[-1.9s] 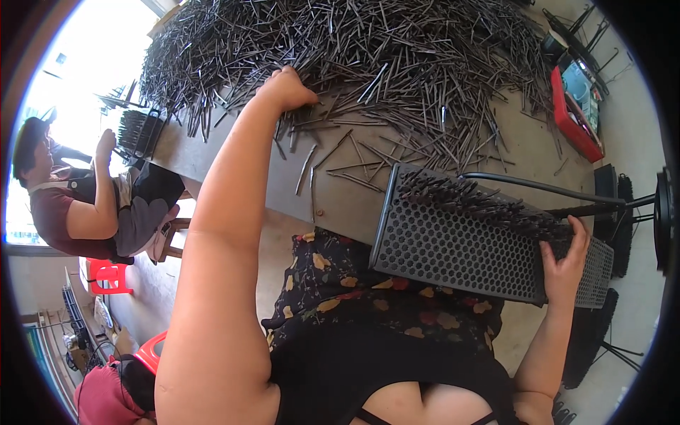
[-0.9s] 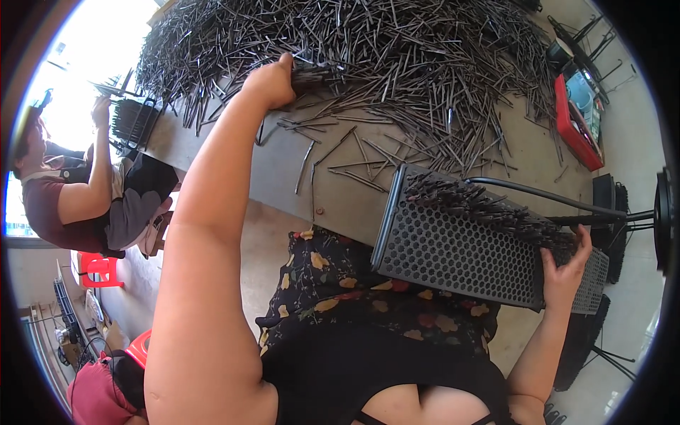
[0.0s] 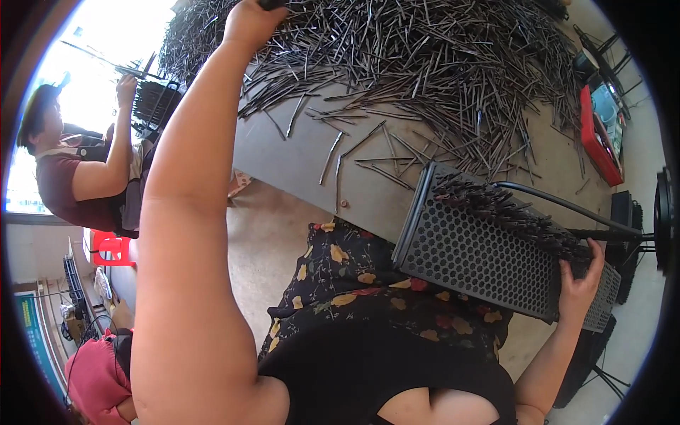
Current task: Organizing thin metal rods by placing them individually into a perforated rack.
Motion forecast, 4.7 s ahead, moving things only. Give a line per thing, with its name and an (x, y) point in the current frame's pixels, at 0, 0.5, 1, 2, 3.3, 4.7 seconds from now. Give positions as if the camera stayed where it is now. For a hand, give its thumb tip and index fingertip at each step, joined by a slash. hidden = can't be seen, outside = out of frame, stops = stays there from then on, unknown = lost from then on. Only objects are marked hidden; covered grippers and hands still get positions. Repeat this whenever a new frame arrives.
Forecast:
bundle of thin dark metal rods: (270, 4) (201, 61) (248, 42) (251, 47) (239, 64) (423, 313)
left hand: (283, 11)/(277, 9) (217, 52)/(211, 53) (271, 51)/(257, 48) (272, 51)/(238, 44) (269, 64)/(241, 56) (432, 337)/(445, 317)
right hand: (565, 259)/(593, 239) (571, 257)/(602, 240) (568, 259)/(590, 239) (565, 259)/(587, 239) (566, 259)/(597, 240) (448, 318)/(457, 300)

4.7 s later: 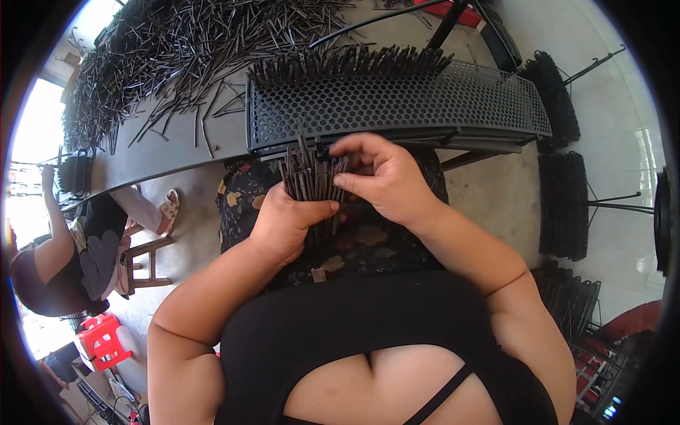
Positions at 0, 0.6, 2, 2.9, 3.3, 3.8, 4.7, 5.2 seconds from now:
bundle of thin dark metal rods: (311, 186) (308, 184) (316, 178) (298, 179) (266, 184) (255, 182) (260, 185) (268, 185)
small bunch of thin metal rods: hidden (348, 179) (474, 57) (440, 57) (260, 56) (284, 69) hidden hidden
left hand: (337, 206)/(339, 181) (333, 204)/(338, 179) (340, 197)/(337, 178) (324, 196)/(321, 179) (292, 198)/(289, 184) (280, 196)/(278, 183) (284, 199)/(281, 185) (292, 204)/(290, 189)
right hand: (338, 178)/(335, 157) (348, 164)/(344, 155) (461, 51)/(464, 41) (437, 47)/(439, 31) (248, 60)/(247, 50) (282, 64)/(282, 54) (262, 81)/(258, 69) (270, 78)/(262, 76)

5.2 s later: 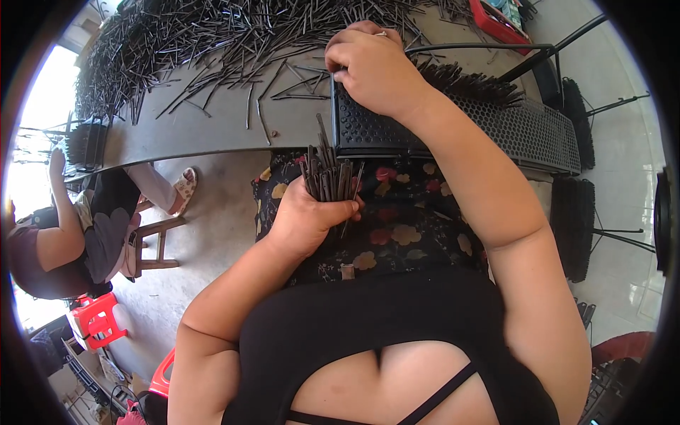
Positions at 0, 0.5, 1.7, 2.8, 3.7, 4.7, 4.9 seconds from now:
single thin metal rod: hidden hidden (396, 59) (361, 136) (370, 165) (355, 149) (362, 144)
left hand: (354, 206)/(353, 190) (355, 203)/(353, 187) (360, 199)/(357, 185) (338, 201)/(340, 184) (356, 199)/(356, 189) (346, 192)/(346, 183) (355, 187)/(353, 177)
right hand: (342, 71)/(334, 67) (339, 52)/(338, 52) (447, 23)/(444, 10) (378, 83)/(376, 66) (377, 37)/(376, 15) (372, 78)/(370, 68) (367, 116)/(363, 101)

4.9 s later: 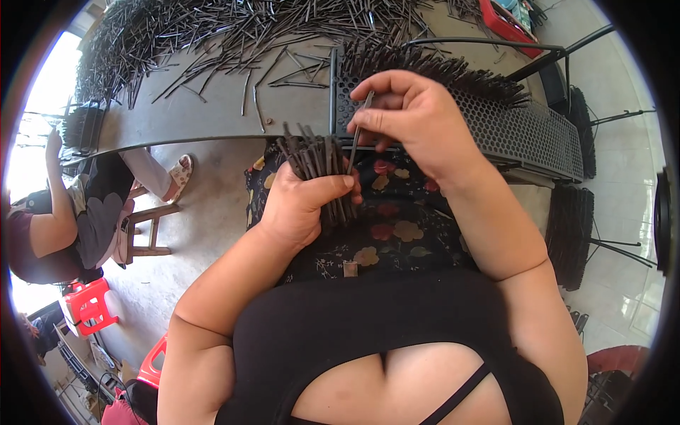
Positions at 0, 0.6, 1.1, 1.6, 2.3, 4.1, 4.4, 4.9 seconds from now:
bundle of thin dark metal rods: (321, 168) (343, 174) (355, 182) (354, 177) stops
single thin metal rod: (357, 133) (395, 53) hidden hidden hidden hidden hidden hidden
left hand: (347, 178)/(345, 168) (370, 190)/(366, 179) (380, 202)/(378, 181) (377, 198)/(373, 183) stops
right hand: (363, 103)/(360, 89) (399, 44)/(417, 28) (359, 142)/(354, 135) (447, 48)/(449, 37) (452, 62)/(457, 56) (435, 42)/(436, 27) (402, 53)/(399, 42) (407, 55)/(406, 46)

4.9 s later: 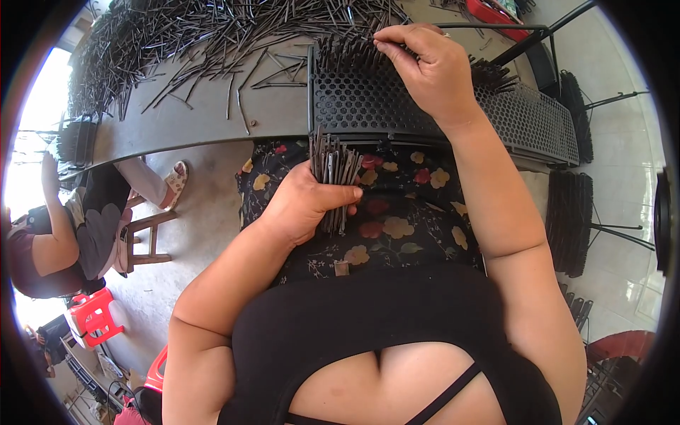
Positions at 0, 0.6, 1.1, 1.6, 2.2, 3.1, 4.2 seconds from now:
bundle of thin dark metal rods: (335, 173) (336, 174) (341, 173) (373, 162) (373, 173) stops
left hand: (360, 192)/(356, 179) (359, 193)/(356, 178) (367, 191)/(361, 174) (394, 189)/(392, 170) (391, 197)/(384, 180) stops
right hand: (382, 47)/(381, 38) (394, 47)/(388, 34) (359, 104)/(353, 87) (382, 104)/(380, 100) (390, 104)/(387, 94) (415, 49)/(418, 39) (429, 67)/(433, 58)

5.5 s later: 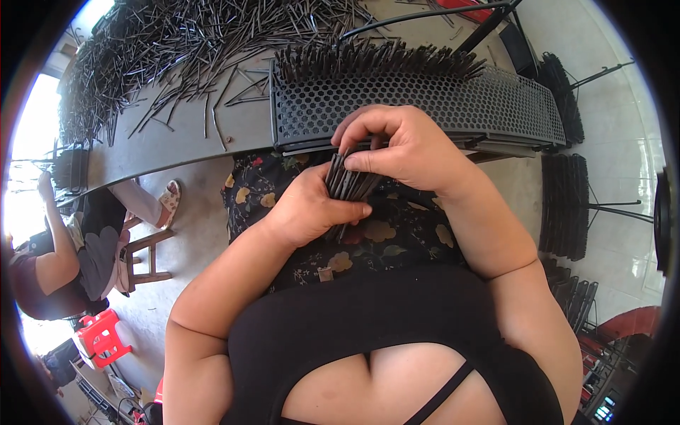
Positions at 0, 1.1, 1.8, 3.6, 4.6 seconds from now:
bundle of thin dark metal rods: (351, 186) (355, 185) (348, 183) (333, 183) (343, 185)
left hand: (364, 208)/(362, 192) (368, 213)/(365, 191) (364, 200)/(359, 183) (352, 192)/(351, 181) (362, 195)/(363, 178)
right hand: (353, 148)/(349, 138) (353, 132)/(348, 127) (412, 67)/(414, 57) (427, 59)/(425, 50) (358, 177)/(350, 163)

